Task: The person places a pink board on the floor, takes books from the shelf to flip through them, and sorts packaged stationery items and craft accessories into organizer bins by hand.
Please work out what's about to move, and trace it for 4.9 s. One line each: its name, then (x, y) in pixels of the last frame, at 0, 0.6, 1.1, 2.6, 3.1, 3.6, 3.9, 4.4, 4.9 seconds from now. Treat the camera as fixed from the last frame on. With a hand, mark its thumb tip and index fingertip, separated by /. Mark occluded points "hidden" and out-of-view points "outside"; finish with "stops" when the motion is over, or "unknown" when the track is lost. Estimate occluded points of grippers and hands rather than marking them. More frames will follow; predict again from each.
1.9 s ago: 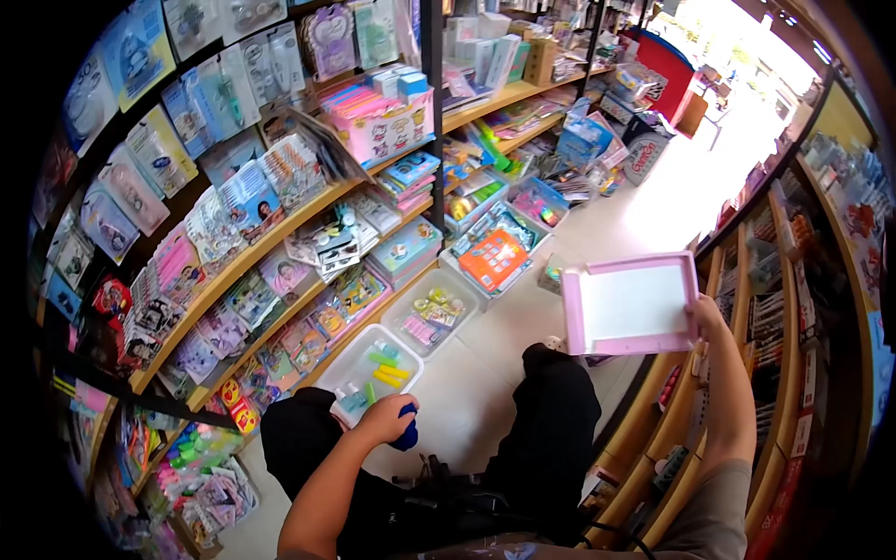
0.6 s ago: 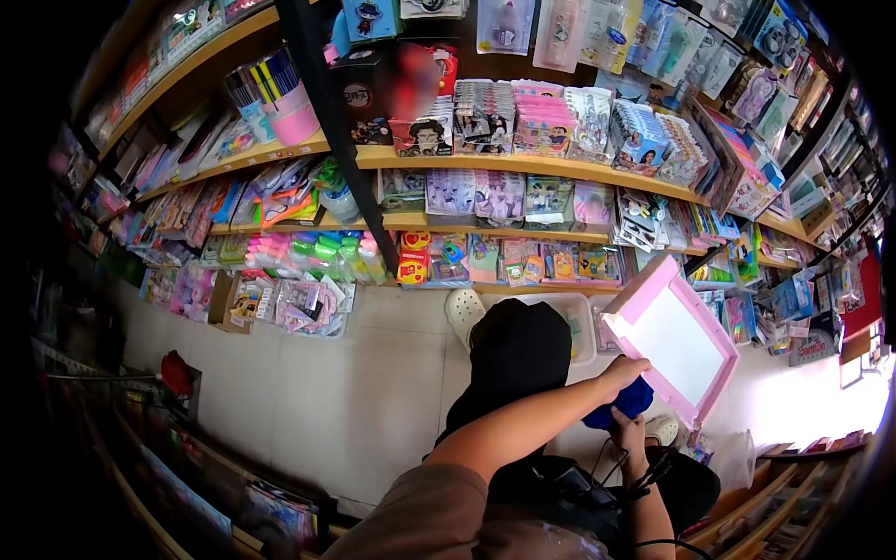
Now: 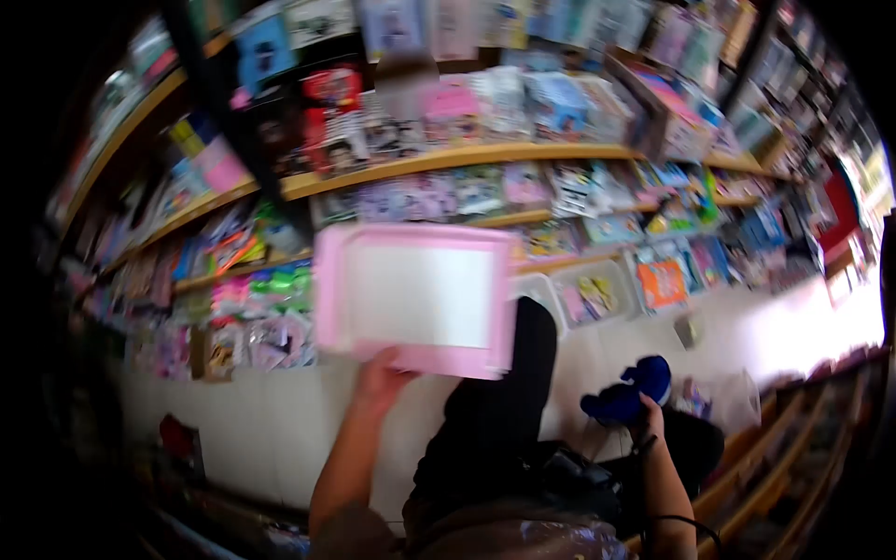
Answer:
pink-framed white board: (414, 298) (378, 413) (399, 410) stops
blue cloth: (630, 392) (628, 414) (604, 418) (663, 384) (670, 305) (693, 313) (713, 313) (709, 306) (725, 293)
left hand: (391, 348)/(401, 347) (374, 432)/(382, 431) (392, 429)/(403, 428) (482, 317)/(480, 311) (550, 303)/(545, 304) (606, 315)/(603, 321) (624, 345)/(621, 349) (656, 384)/(653, 386) (667, 404)/(667, 404)
right hand: (642, 394)/(632, 389) (629, 421)/(627, 417) (604, 429)/(602, 425) (671, 383)/(660, 381) (682, 304)/(670, 307) (699, 304)/(692, 312) (716, 303)/(711, 310) (718, 289)/(710, 290) (735, 277)/(728, 277)

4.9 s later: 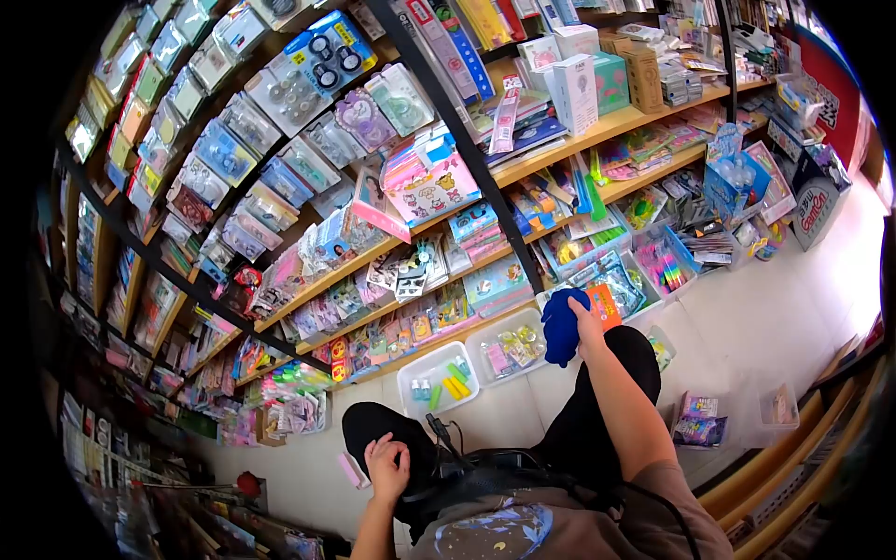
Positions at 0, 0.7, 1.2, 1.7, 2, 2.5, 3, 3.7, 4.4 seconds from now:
blue cloth: (563, 325) (577, 321) (585, 348) (590, 377) (621, 336) (650, 249) (661, 260) (560, 314) (556, 263)
metal folding stool: hidden hidden hidden hidden hidden (556, 450) (607, 425) (618, 425) (618, 425)
left hand: (405, 452)/(405, 452) (417, 450)/(416, 450) (410, 428)/(408, 427) (408, 432)/(407, 432) (441, 422)/(439, 420) (560, 431)/(555, 443) (619, 382)/(617, 384) (552, 303)/(543, 300) (543, 256)/(538, 257)
right hand: (571, 300)/(569, 301) (596, 300)/(584, 299) (596, 324)/(592, 329) (609, 348)/(598, 347) (646, 304)/(629, 306) (673, 232)/(659, 233) (666, 239)/(659, 248) (597, 329)/(595, 338) (656, 338)/(658, 337)

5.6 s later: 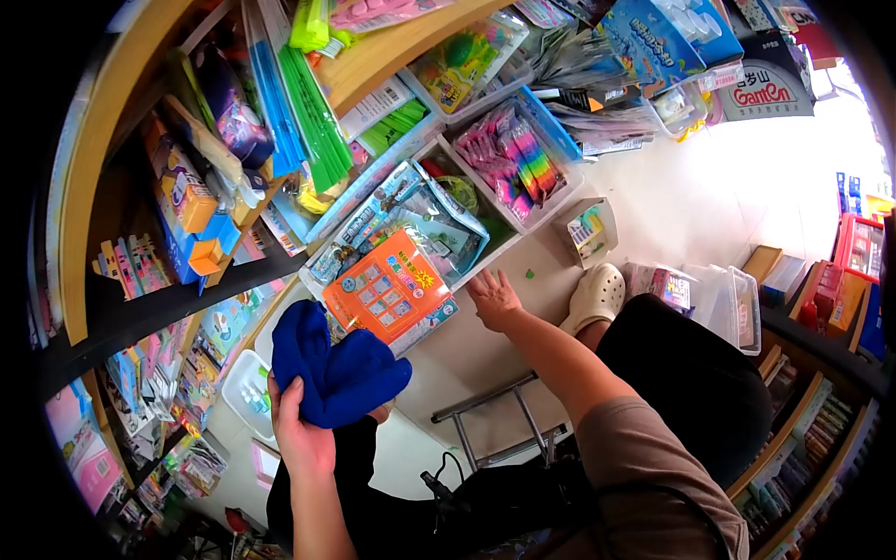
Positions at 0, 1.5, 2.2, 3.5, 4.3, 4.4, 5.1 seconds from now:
blue cloth: (333, 368) (353, 374) (353, 389) (379, 356) (428, 425) (422, 434) (361, 469)
left hand: (290, 381)/(285, 353) (310, 388)/(304, 357) (312, 402)/(303, 368) (341, 364)/(331, 337) (440, 454)/(418, 418) (438, 468)/(420, 435) (380, 498)/(362, 470)
right hand: (480, 309)/(469, 282) (523, 267)/(523, 267) (608, 256)/(609, 252) (615, 268)/(617, 264) (571, 264)/(571, 271) (529, 286)/(527, 294) (390, 303)/(396, 294)

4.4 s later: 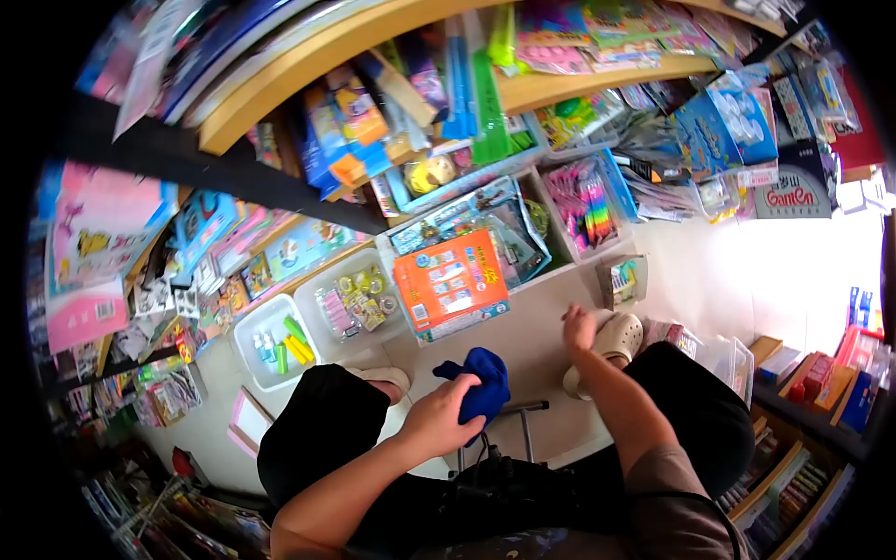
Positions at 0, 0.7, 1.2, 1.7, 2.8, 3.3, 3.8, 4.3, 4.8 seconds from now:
blue cloth: (479, 384) (402, 410) (359, 394) (346, 429) hidden (374, 418) (369, 419) (351, 438) (347, 442)
orange book: (449, 279) (456, 268) (471, 273) (411, 378) (401, 384) (445, 386) hidden hidden (79, 272)
teal coloring book: (466, 319) (481, 305) (506, 314) (471, 412) (462, 373) (506, 367) hidden hidden (46, 301)
left hand: (484, 418)/(477, 384) (408, 445)/(401, 412) (351, 401)/(350, 392) (297, 386)/(357, 388) (376, 395)/(375, 375) (377, 395)/(372, 397) (365, 402)/(363, 397) (344, 427)/(346, 418) (342, 431)/(341, 424)
right hand: (571, 309)/(566, 316) (459, 284)/(461, 282) (491, 290)/(488, 275) (417, 411)/(411, 384) (428, 414)/(440, 397) (474, 402)/(474, 375) unknown

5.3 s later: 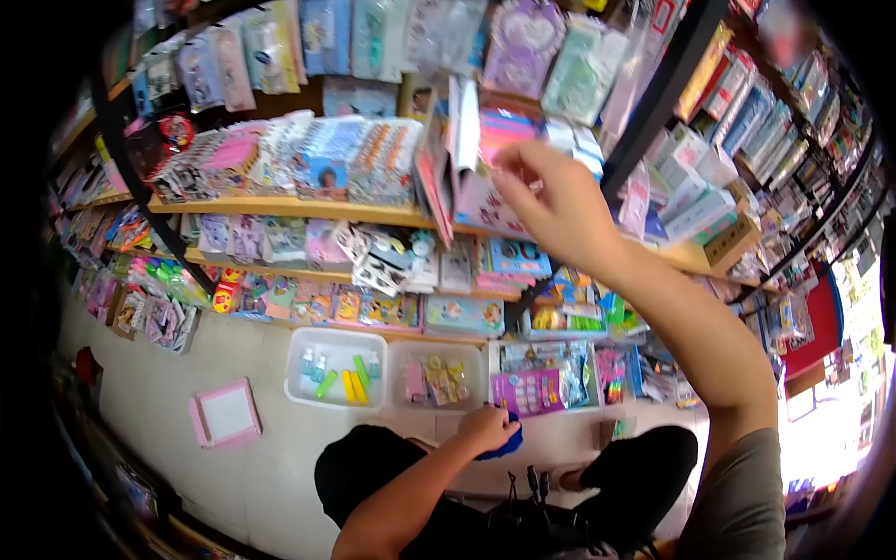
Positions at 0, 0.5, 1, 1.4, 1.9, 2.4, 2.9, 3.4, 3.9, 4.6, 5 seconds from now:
purple book: (528, 392) (528, 392) (551, 385) (589, 356) (516, 229) (460, 121) (443, 151) (443, 170) (443, 170) hidden hidden
teal coloring book: (466, 133) (466, 133) (466, 133) (466, 133) (466, 133) (466, 133) (466, 133) (466, 133) (460, 147) (497, 154) (572, 145)
left hand: (518, 425)/(503, 428) (504, 441)/(489, 440) (500, 427)/(485, 429) (505, 429)/(487, 430) (507, 428)/(492, 423) (510, 428)/(494, 427) (509, 427)/(496, 417) (509, 427)/(496, 416) (511, 428)/(493, 425) (508, 414)/(497, 402) (511, 418)/(496, 418)
right hand: (502, 177)/(502, 169) (545, 409)/(541, 417) (564, 394)/(567, 381) (611, 341)/(596, 321) (541, 170)/(536, 179) (470, 84)/(477, 86) (429, 93)/(462, 98) (428, 108)/(474, 112) (443, 114)/(467, 119) (533, 94)/(532, 87) (643, 84)/(636, 80)

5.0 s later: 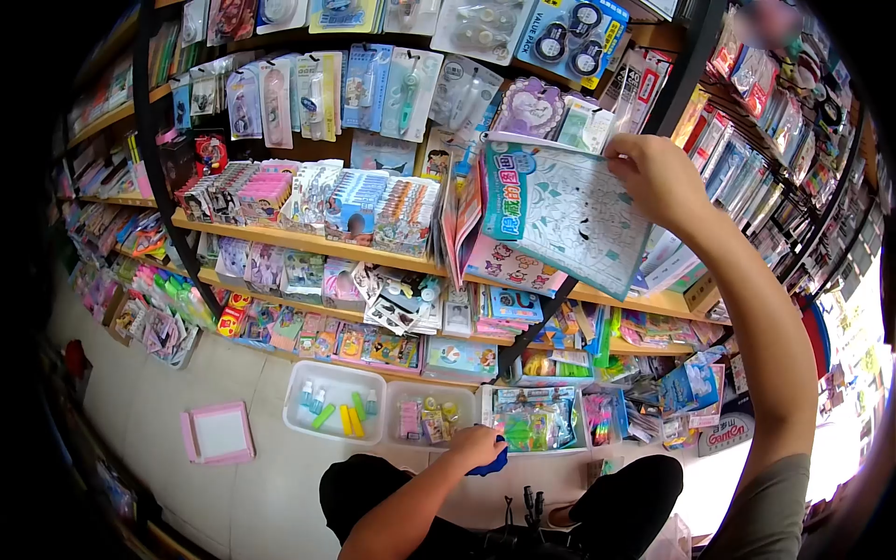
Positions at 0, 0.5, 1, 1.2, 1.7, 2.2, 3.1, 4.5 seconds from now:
blue cloth: (490, 459) (491, 465) (490, 463) (490, 463) (490, 464) (491, 466) (488, 467) (482, 362)
teal coloring book: (564, 213) (552, 182) (508, 198) (511, 198) (477, 210) (464, 209) (504, 219) (512, 238)
left hand: (507, 445)/(493, 446) (506, 450)/(491, 450) (506, 450)/(491, 450) (505, 450)/(490, 450) (505, 451)/(489, 451) (506, 452)/(490, 454) (504, 454)/(488, 457) (484, 348)/(460, 295)
right hand: (618, 166)/(613, 162) (538, 240)/(525, 239) (491, 249)/(477, 247) (499, 249)/(486, 247) (478, 258)/(474, 261) (473, 268)/(473, 271) (475, 254)/(472, 255) (493, 280)/(487, 281)

